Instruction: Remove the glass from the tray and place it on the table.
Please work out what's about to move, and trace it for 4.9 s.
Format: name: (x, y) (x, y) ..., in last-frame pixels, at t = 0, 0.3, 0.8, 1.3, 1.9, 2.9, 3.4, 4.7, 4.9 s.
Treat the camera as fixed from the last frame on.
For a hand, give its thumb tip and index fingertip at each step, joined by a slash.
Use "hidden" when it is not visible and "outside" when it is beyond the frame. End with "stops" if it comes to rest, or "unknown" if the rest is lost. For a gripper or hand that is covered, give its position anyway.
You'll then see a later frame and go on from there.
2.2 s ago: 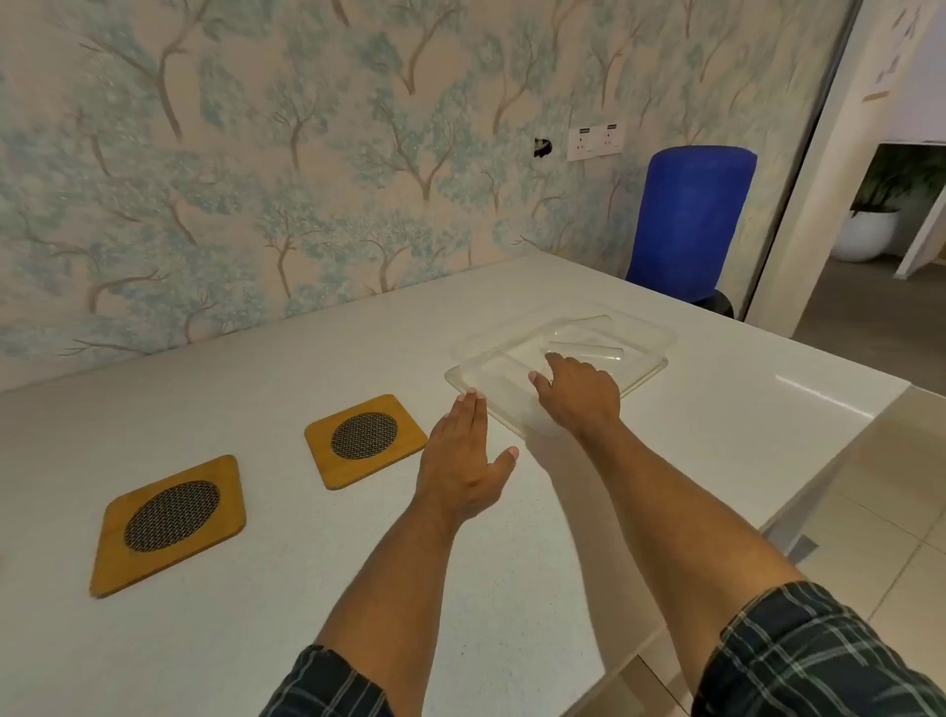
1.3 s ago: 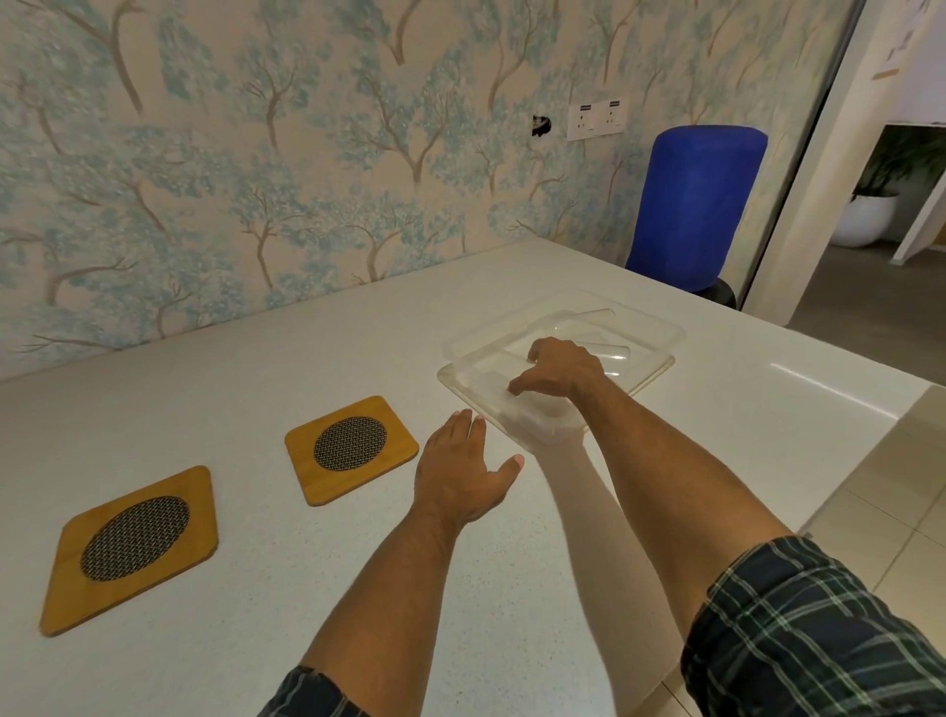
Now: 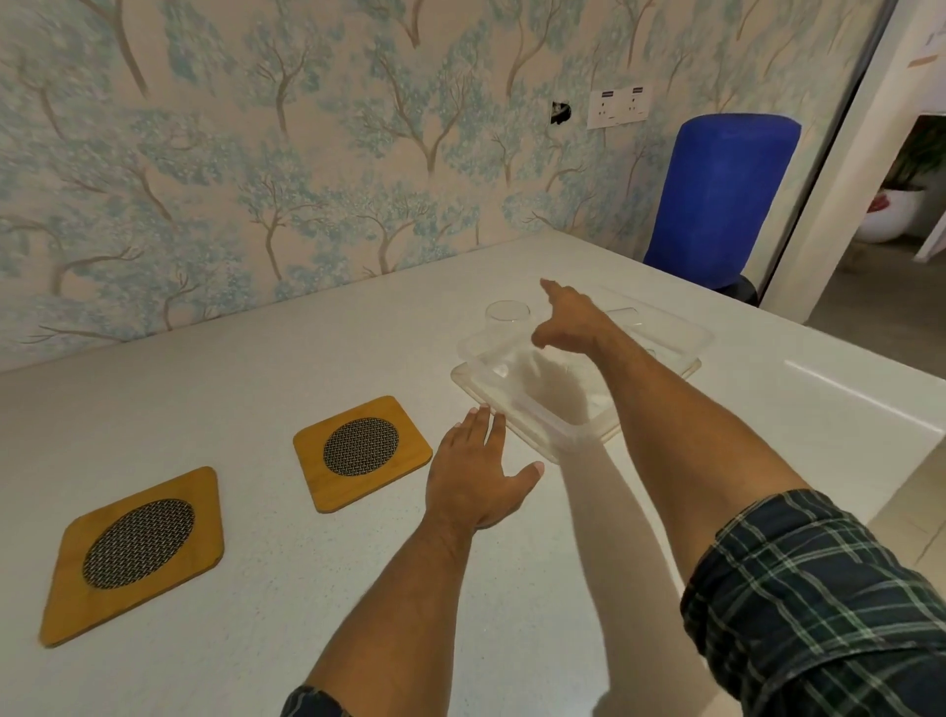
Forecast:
clear drinking glass: (621, 365) (621, 365) (593, 355) (572, 331) (550, 317) stops
clear drinking glass: (621, 321) (621, 321) (621, 321) (621, 321) (621, 321) (621, 321) (618, 331) (605, 309) (601, 307)
right hand: (540, 342)/(546, 282) (602, 359)/(604, 327) (593, 384)/(585, 335) (564, 362)/(561, 317) (535, 335)/(546, 284) (625, 349)/(612, 314) (616, 355)/(631, 315) (584, 330)/(609, 276) (582, 324)/(607, 276)

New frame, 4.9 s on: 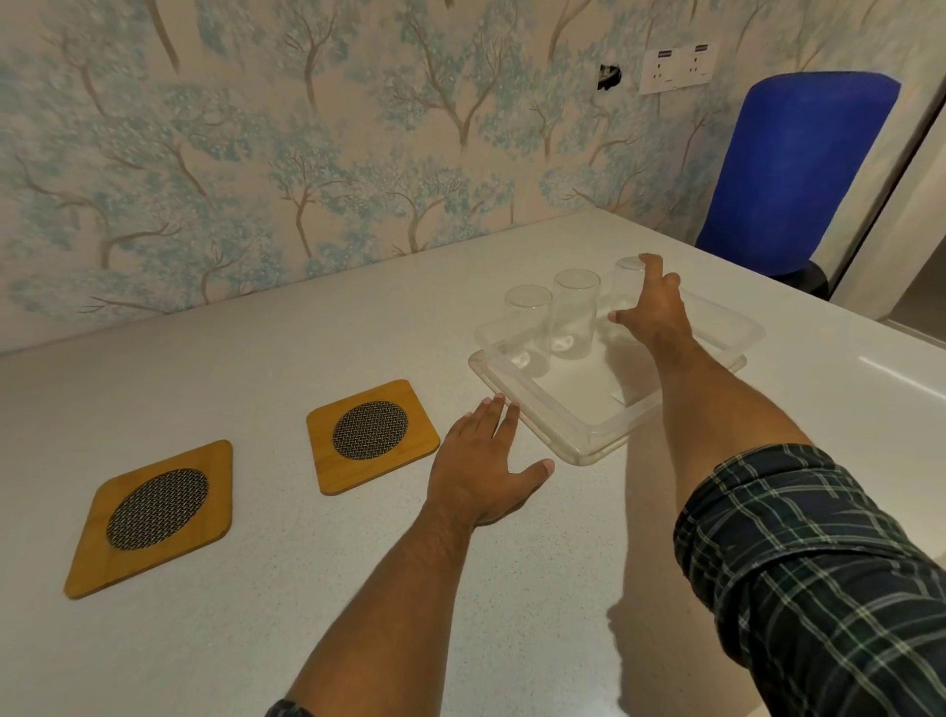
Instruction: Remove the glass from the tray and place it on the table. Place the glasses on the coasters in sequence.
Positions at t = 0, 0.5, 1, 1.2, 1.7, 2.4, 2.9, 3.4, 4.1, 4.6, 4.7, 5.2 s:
clear drinking glass: (526, 325) (526, 325) (526, 325) (526, 325) (528, 323) (498, 300) (261, 395) (49, 507) outside outside outside outside
left hand: (547, 461)/(510, 399) (563, 472)/(524, 406) (539, 455)/(501, 396) (541, 456)/(504, 397) (548, 457)/(512, 398) (519, 478)/(497, 431) (295, 524)/(269, 467) outside outside outside outside outside
right hand: (611, 313)/(643, 259) (626, 311)/(674, 250) (523, 247)/(528, 230) (487, 282)/(495, 263) (498, 321)/(511, 286) (478, 303)/(485, 254) (248, 402)/(249, 345) outside/(10, 456) outside outside outside outside

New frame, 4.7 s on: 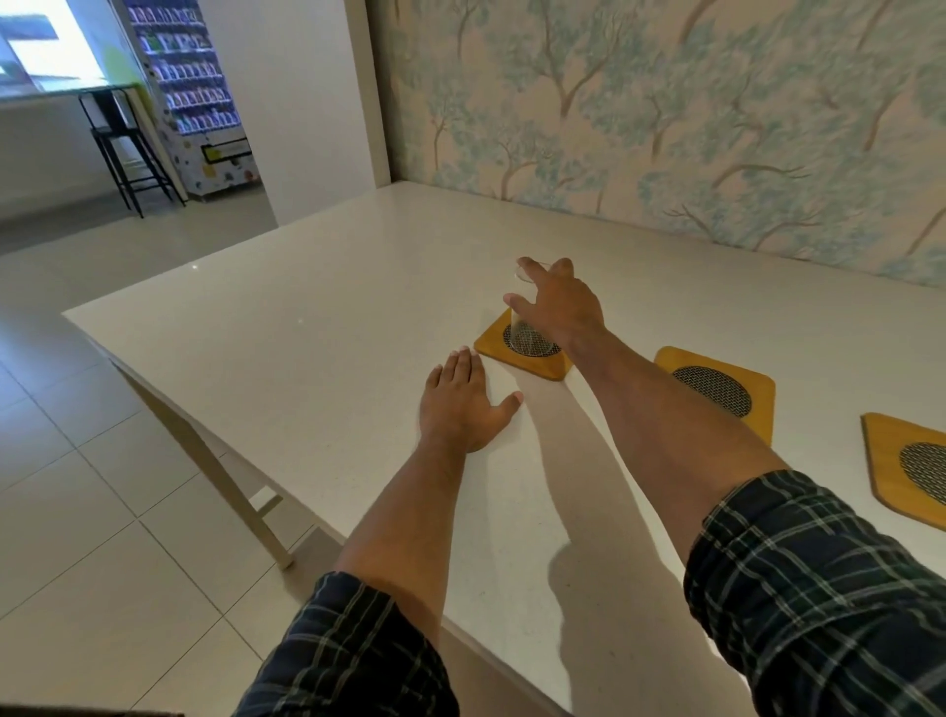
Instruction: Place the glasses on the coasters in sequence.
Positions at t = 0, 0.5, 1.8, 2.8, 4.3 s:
clear drinking glass: outside outside outside outside (742, 357)
left hand: (517, 390)/(471, 349) (518, 392)/(492, 361) outside outside (672, 428)/(618, 374)
right hand: (510, 293)/(525, 259) (562, 300)/(586, 264) outside outside (719, 340)/(764, 304)

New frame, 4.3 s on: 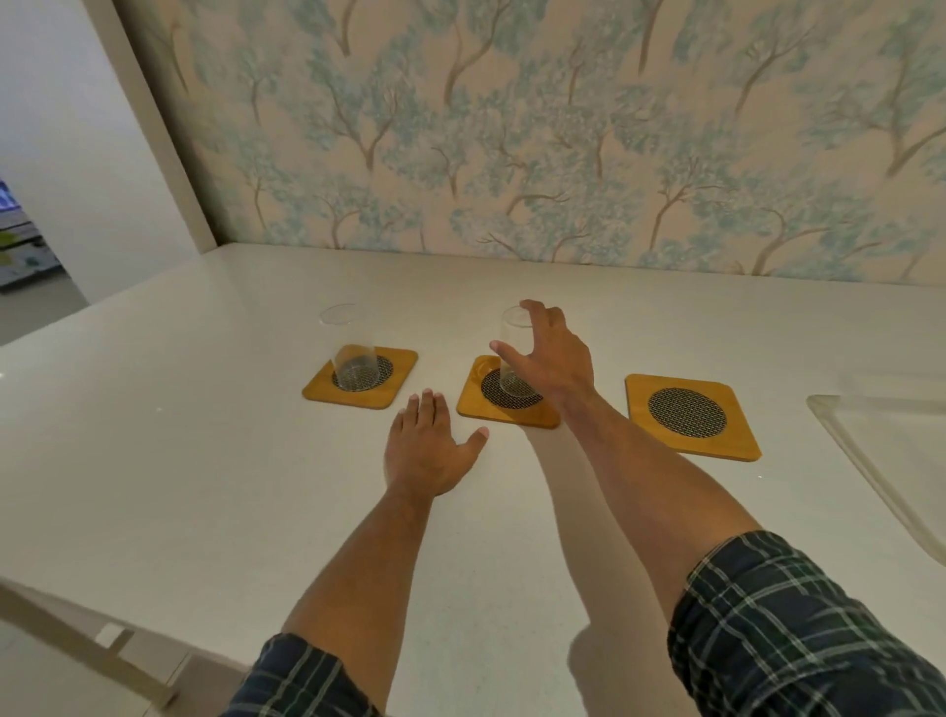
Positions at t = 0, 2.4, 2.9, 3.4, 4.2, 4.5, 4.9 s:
left hand: (481, 426)/(435, 390) (471, 420)/(437, 382) (623, 444)/(614, 426) (833, 493)/(802, 419) (914, 540)/(858, 460) stops
right hand: (497, 344)/(526, 307) (366, 336)/(362, 293) (587, 304)/(584, 285) (939, 370)/outside outside outside outside

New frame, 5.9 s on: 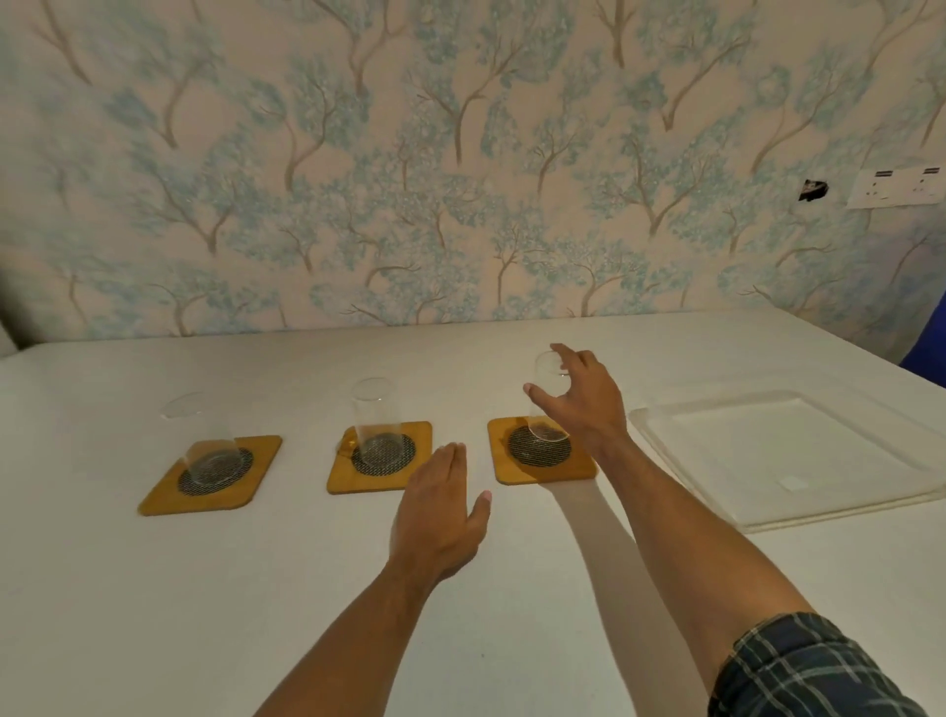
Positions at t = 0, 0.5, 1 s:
clear drinking glass: (551, 396) (532, 413) (528, 412)
left hand: (487, 488)/(458, 442) (474, 510)/(449, 466) (470, 500)/(453, 463)
right hand: (528, 386)/(554, 345) (508, 403)/(537, 364) (507, 399)/(553, 350)

